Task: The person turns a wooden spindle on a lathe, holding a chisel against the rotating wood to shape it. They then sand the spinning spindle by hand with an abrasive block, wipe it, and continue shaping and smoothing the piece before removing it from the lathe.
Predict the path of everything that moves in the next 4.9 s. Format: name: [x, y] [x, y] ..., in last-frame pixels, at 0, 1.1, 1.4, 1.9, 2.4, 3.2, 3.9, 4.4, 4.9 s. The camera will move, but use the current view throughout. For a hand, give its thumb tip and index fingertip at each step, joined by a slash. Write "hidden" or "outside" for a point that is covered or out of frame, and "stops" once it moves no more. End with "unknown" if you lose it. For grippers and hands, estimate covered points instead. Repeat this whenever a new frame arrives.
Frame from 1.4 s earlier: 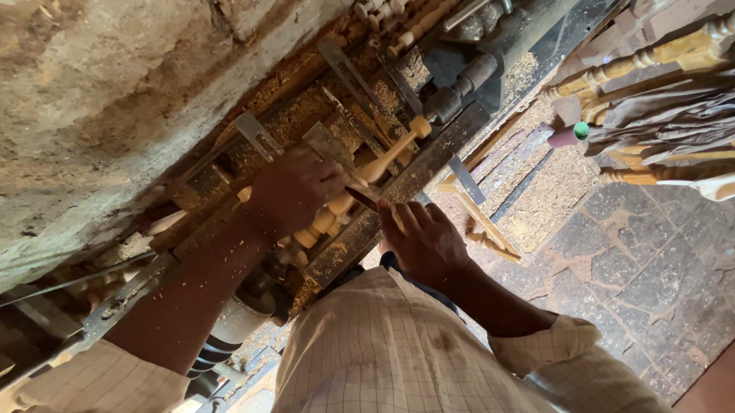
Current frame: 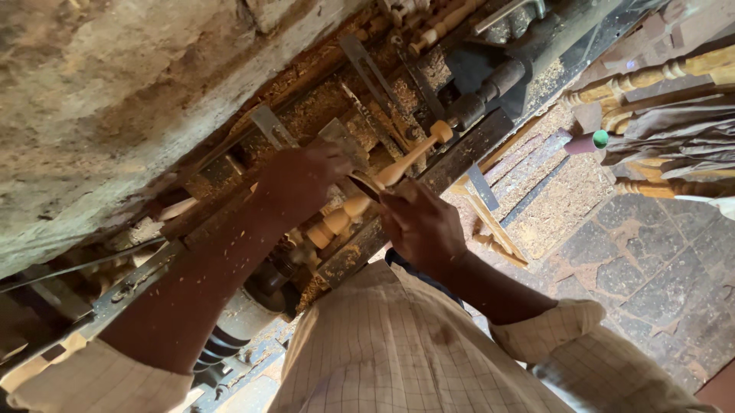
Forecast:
folded abrasive strip: [365, 186] [371, 185] [366, 203] [351, 205] [362, 190] [375, 196] [371, 187] [344, 213] [347, 220]
left hand: [323, 177]/[345, 172] [348, 182]/[365, 161] [337, 198]/[353, 175] [326, 191]/[330, 192] [336, 180]/[353, 174] [353, 190]/[341, 177] [362, 165]/[354, 145] [329, 223]/[330, 195] [337, 215]/[327, 223]
right hand: [382, 210]/[381, 203] [390, 208]/[383, 184] [367, 235]/[359, 201] [372, 228]/[377, 214] [374, 210]/[382, 190] [373, 207]/[388, 205] [364, 207]/[383, 203] [370, 235]/[355, 210] [351, 260]/[351, 214]

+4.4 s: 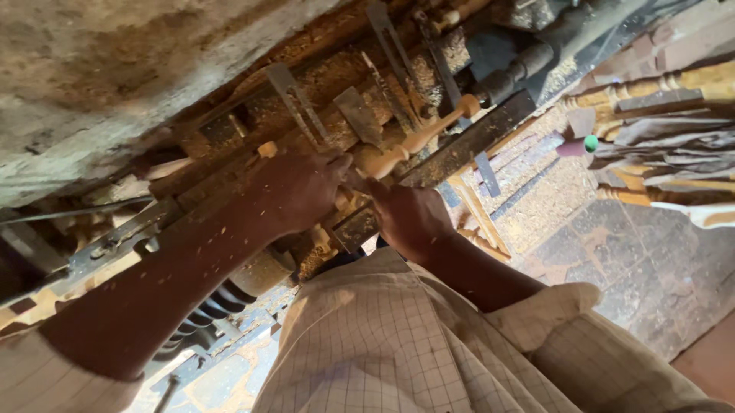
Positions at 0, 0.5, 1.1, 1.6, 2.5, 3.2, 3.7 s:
folded abrasive strip: [358, 180] [358, 189] [348, 202] [334, 208] [333, 191] [322, 207] [433, 182]
left hand: [345, 187]/[346, 160] [349, 183]/[335, 191] [339, 197]/[329, 203] [323, 203]/[307, 210] [326, 181]/[312, 186] [319, 180]/[307, 173] [370, 165]/[350, 168]
right hand: [381, 205]/[368, 179] [360, 229]/[364, 183] [361, 233]/[354, 195] [348, 238]/[338, 208] [325, 224]/[334, 196] [344, 231]/[322, 210] [450, 208]/[447, 196]

